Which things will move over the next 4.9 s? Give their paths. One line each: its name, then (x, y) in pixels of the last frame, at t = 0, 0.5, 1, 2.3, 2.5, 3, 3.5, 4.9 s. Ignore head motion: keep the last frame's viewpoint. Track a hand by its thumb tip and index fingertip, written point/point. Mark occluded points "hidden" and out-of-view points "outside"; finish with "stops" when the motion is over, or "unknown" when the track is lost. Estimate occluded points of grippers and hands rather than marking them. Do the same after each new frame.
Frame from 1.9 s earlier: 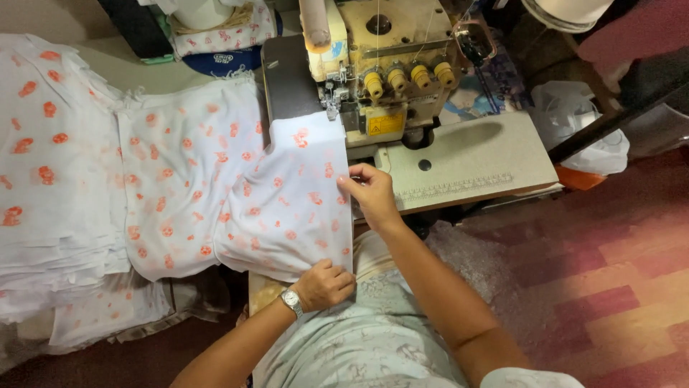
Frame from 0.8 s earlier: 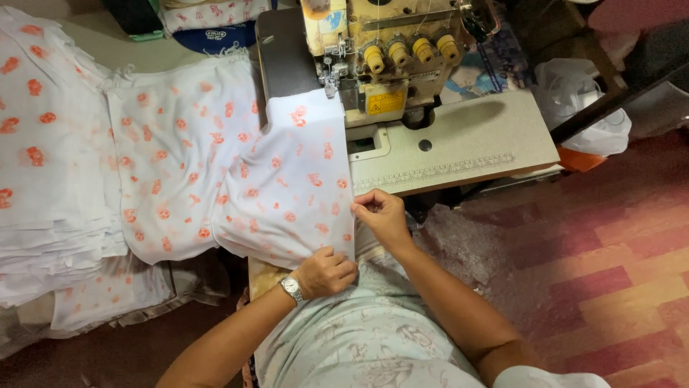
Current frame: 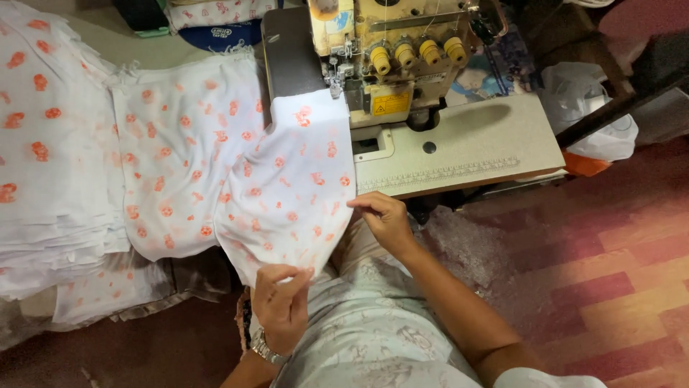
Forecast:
white fabric piece with orange print: (293, 185) (303, 157) (312, 152) (313, 148) (313, 148) (314, 146) (310, 136) (299, 103)
left hand: (308, 275)/(310, 269) (301, 178)/(307, 174) (307, 116)/(305, 120) (307, 113)/(307, 111) (307, 113)/(306, 111) (306, 111)/(306, 108) (303, 96)/(296, 101) (297, 98)/(295, 81)
right hand: (367, 212)/(350, 205) (351, 208)/(349, 205) (345, 207)/(347, 207) (349, 205)/(350, 201) (349, 206)/(351, 202) (349, 203)/(350, 200) (346, 188)/(347, 185) (342, 136)/(344, 132)

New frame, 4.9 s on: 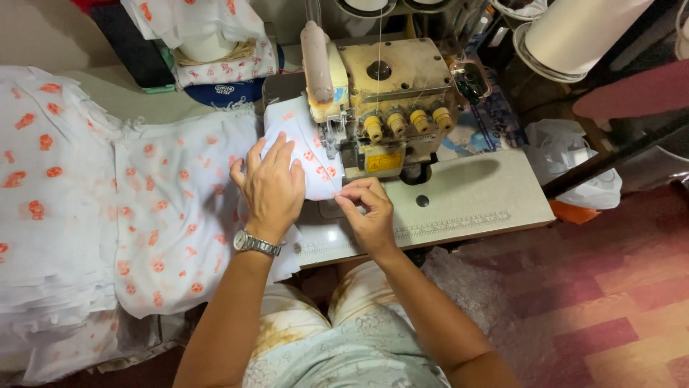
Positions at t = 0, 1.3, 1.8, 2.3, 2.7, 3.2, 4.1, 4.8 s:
white fabric piece with orange print: (295, 167) (284, 153) (281, 161) (274, 166) (266, 190) (294, 234) (321, 229) (308, 264)
left hand: (294, 161)/(292, 145) (281, 141)/(274, 121) (279, 125)/(269, 121) (258, 126)/(254, 128) (240, 148)/(232, 144) (287, 237)/(285, 231) (303, 239)/(303, 237) (236, 271)/(238, 265)
right hand: (337, 198)/(338, 194) (339, 193)/(340, 175) (338, 216)/(337, 208) (337, 218)/(336, 214) (336, 217)/(333, 209) (319, 207)/(315, 192) (359, 202)/(355, 182) (379, 205)/(380, 205)

